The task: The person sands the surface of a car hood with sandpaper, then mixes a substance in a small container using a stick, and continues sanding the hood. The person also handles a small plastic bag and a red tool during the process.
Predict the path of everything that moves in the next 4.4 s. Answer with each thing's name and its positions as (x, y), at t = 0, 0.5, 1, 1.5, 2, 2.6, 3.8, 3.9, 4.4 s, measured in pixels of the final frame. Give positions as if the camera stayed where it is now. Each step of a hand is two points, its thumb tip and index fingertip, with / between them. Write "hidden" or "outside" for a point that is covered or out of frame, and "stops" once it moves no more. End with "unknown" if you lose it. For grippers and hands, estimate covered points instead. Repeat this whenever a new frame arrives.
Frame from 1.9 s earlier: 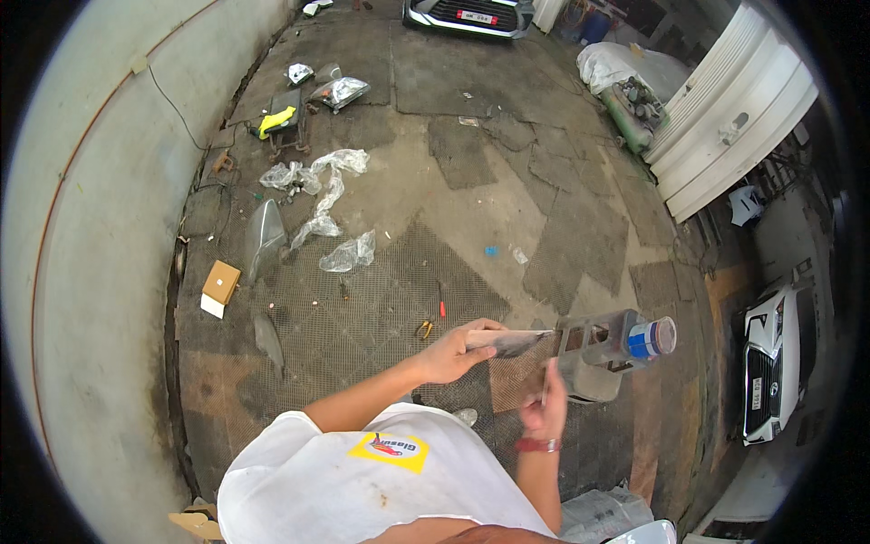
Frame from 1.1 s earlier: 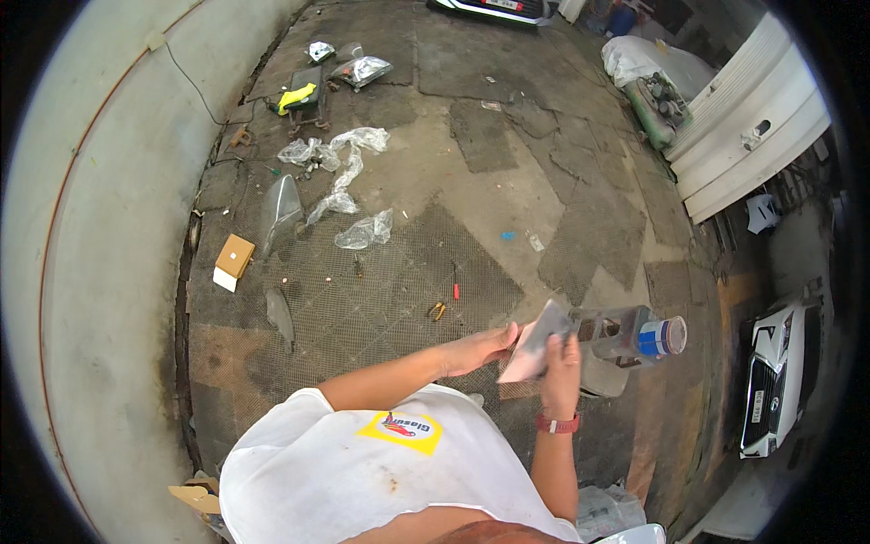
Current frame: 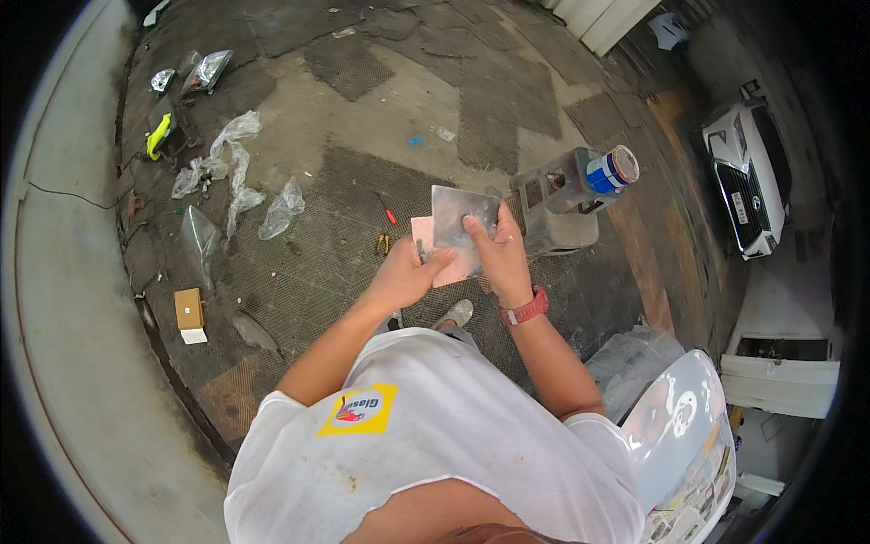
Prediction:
metal putty spreader with pink stain: (438, 253) (401, 257) (421, 246) (451, 254) (517, 218) (588, 278) (597, 218) (595, 224) (597, 248)
metal putty spreader with pink edge: (465, 228) (470, 236) (464, 250) (483, 233) (527, 270) (597, 259) (604, 235) (595, 230) (602, 218)
left hand: (450, 257)/(451, 250) (393, 248)/(399, 242) (421, 267)/(421, 252) (450, 247)/(447, 240) (505, 208)/(502, 201) (599, 252)/(589, 255) (598, 236)/(589, 204) (601, 242)/(593, 209) (595, 232)/(588, 221)
right hand: (468, 217)/(474, 202) (477, 228)/(477, 232) (477, 264)/(470, 243) (477, 259)/(478, 267) (537, 276)/(536, 284) (604, 264)/(602, 257) (618, 248)/(618, 229) (607, 247)/(605, 228) (606, 244)/(597, 249)

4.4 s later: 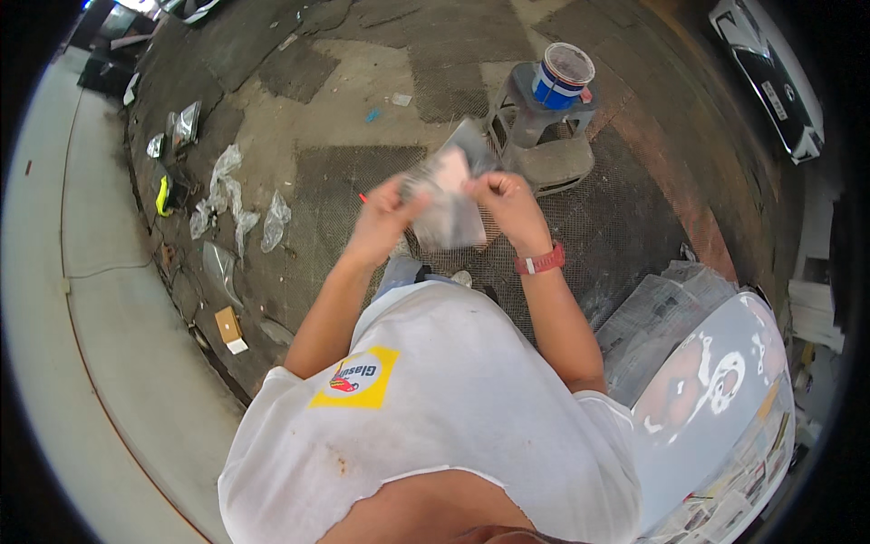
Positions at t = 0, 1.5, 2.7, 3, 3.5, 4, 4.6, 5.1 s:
metal putty spreader with pink stain: (443, 204) (450, 182) (388, 140) (460, 169) (477, 182) (455, 170) (364, 86) (361, 70)
metal putty spreader with pink edge: (462, 155) (529, 161) (507, 201) (504, 173) (542, 180) (514, 174) (416, 90) (430, 90)
left hand: (421, 187)/(422, 172) (437, 179)/(443, 172) (380, 143)/(369, 123) (438, 165)/(452, 161) (460, 178)/(467, 166) (453, 184)/(458, 177) (366, 92)/(368, 91) (351, 68)/(359, 64)
right hand: (474, 191)/(473, 199) (529, 168)/(530, 162) (513, 198)/(514, 188) (527, 190)/(524, 175) (551, 194)/(565, 186) (515, 174)/(517, 168) (413, 108)/(413, 95) (431, 87)/(435, 83)

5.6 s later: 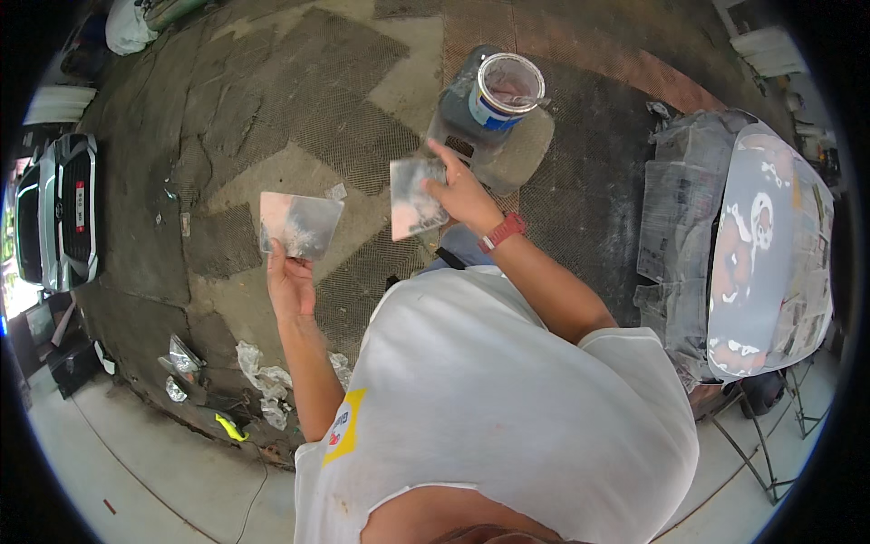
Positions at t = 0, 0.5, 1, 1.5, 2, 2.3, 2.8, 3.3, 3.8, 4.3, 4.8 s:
metal putty spreader with pink stain: (299, 226) (401, 130) (405, 83) (369, 104) (384, 117) (389, 113) (406, 99) (467, 51) (478, 44) (489, 45) (478, 68)
metal putty spreader with pink edge: (419, 197) (417, 102) (425, 68) (381, 90) (396, 101) (403, 99) (382, 83) (433, 28) (447, 25) (457, 16) (476, 29)
long flat mixing stick: (526, 99) (526, 99) (514, 92) (525, 91) (509, 91) (500, 94) (519, 86) (546, 79) (548, 83) (559, 82) (542, 85)
left hand: (274, 240)/(284, 226) (381, 122)/(393, 126) (386, 71)/(398, 80) (353, 93)/(364, 99) (369, 106)/(378, 113) (374, 104)/(384, 111) (391, 87)/(394, 95) (450, 38)/(445, 44) (460, 33)/(462, 39) (469, 35)/(474, 36) (462, 47)/(473, 51)
right hand: (420, 179)/(422, 160) (490, 113)/(498, 120) (517, 93)/(519, 93) (530, 107)/(529, 96) (518, 92)/(515, 94) (509, 91)/(503, 94) (550, 94)/(540, 97) (600, 132)/(592, 110) (596, 151)/(589, 125) (591, 105)/(584, 96) (516, 64)/(510, 61)

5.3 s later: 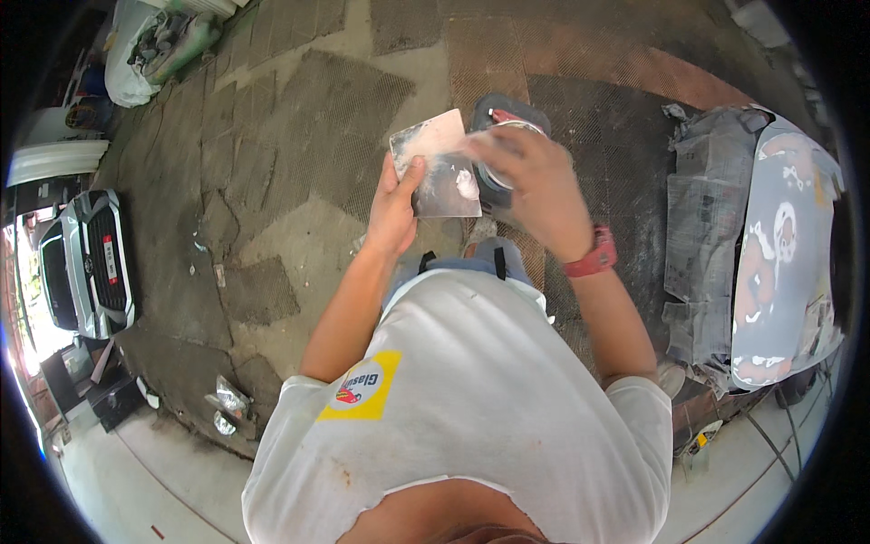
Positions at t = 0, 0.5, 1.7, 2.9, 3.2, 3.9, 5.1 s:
metal putty spreader with pink stain: (436, 166) (287, 225) (281, 209) (414, 168) (409, 176) (414, 184) (481, 129)
metal putty spreader with pink edge: (478, 147) (299, 278) (289, 255) (433, 142) (427, 148) (430, 157) (446, 96)
long flat mixing stick: (540, 174) (526, 174) (526, 174) (525, 163) (532, 153) (516, 164) (566, 195)
left hand: (415, 156)/(415, 141) (269, 230)/(275, 215) (272, 221)/(278, 205) (398, 163)/(407, 164) (394, 170)/(406, 172) (399, 177)/(409, 179) (467, 121)/(475, 118)
right hand: (512, 170)/(481, 136) (330, 294)/(279, 280) (319, 279)/(275, 272) (538, 174)/(539, 162) (547, 164)/(541, 153) (542, 166)/(537, 155) (651, 254)/(641, 231)

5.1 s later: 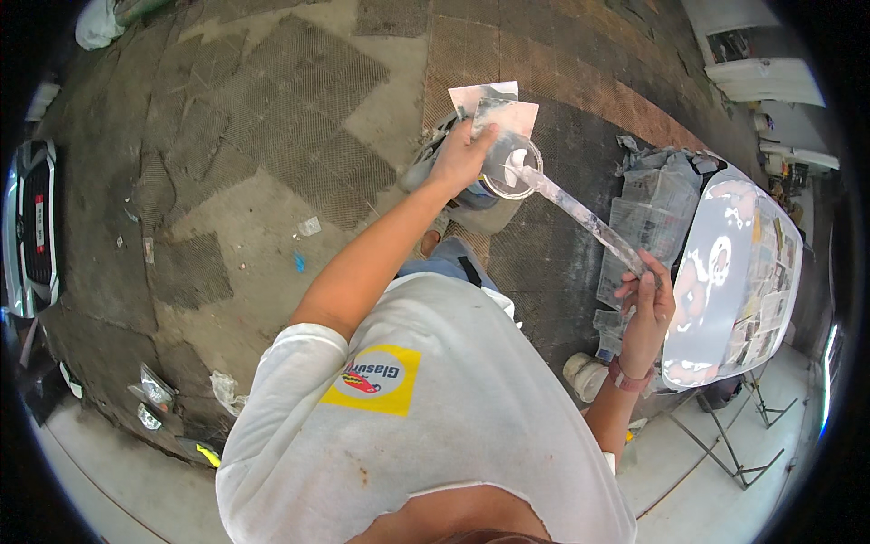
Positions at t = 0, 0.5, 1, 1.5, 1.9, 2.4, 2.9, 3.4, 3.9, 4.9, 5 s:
metal putty spreader with pink stain: (504, 139) (511, 136) (498, 131) (509, 127) (457, 109) (479, 116) (377, 196) (363, 245) (347, 220) (267, 301) (268, 302)
metal putty spreader with pink edge: (478, 99) (491, 94) (515, 100) (590, 97) (547, 141) (531, 95) (382, 161) (366, 211) (359, 185) (227, 282) (227, 282)
long flat mixing stick: (582, 215) (584, 210) (527, 173) stops
red hardener tube: (506, 134) (506, 134) (506, 134) (506, 134) (506, 134) (506, 134) (500, 133) (497, 104) (492, 62) (347, 264) (346, 265)
left hand: (496, 128)/(498, 127) (506, 126)/(505, 124) (485, 117)/(490, 119) (504, 119)/(496, 110) (453, 101)/(437, 93) (472, 101)/(465, 98) (361, 195)/(365, 187) (349, 246)/(351, 242) (328, 221)/(337, 212) (247, 306)/(261, 284) (247, 306)/(261, 284)
right hand: (651, 272)/(641, 254) (641, 256)/(632, 237) (559, 189)/(573, 172) (581, 119)/(587, 92) (546, 171)/(526, 153) (529, 119)/(533, 95) (495, 116)/(494, 104) (494, 125)/(484, 120) (496, 78)/(496, 65) (322, 290)/(314, 276) (321, 290)/(313, 276)

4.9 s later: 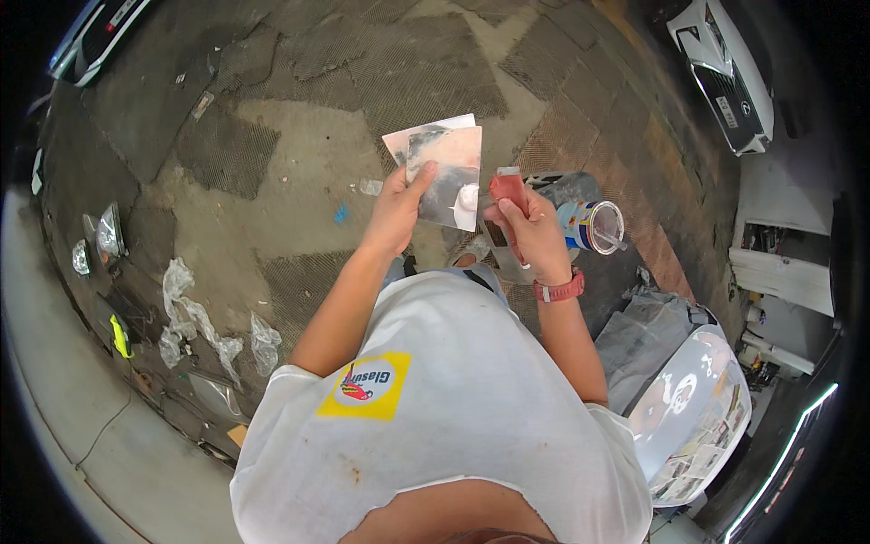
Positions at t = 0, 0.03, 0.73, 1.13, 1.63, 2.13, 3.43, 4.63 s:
metal putty spreader with pink stain: (446, 175) (447, 177) (466, 187) (475, 191) (486, 190) (510, 189) (575, 146) (556, 12)
metal putty spreader with pink edge: (421, 133) (422, 134) (447, 142) (457, 146) (472, 147) (502, 150) (586, 121) (588, 43)
red hardener tube: (511, 200) (509, 201) (512, 199) (516, 199) (529, 201) (578, 199) (602, 192) (602, 192)
left hand: (430, 163)/(444, 161) (431, 164)/(445, 161) (457, 177)/(466, 176) (467, 180)/(477, 181) (481, 178)/(489, 177) (503, 173)/(506, 176) (572, 130)/(571, 135) outside/(552, 4)
right hand: (504, 199)/(494, 187) (503, 199)/(494, 187) (508, 202)/(501, 195) (511, 204)/(506, 203) (522, 204)/(521, 201) (573, 204)/(570, 199) (607, 149)/(591, 138) (578, 50)/(581, 31)

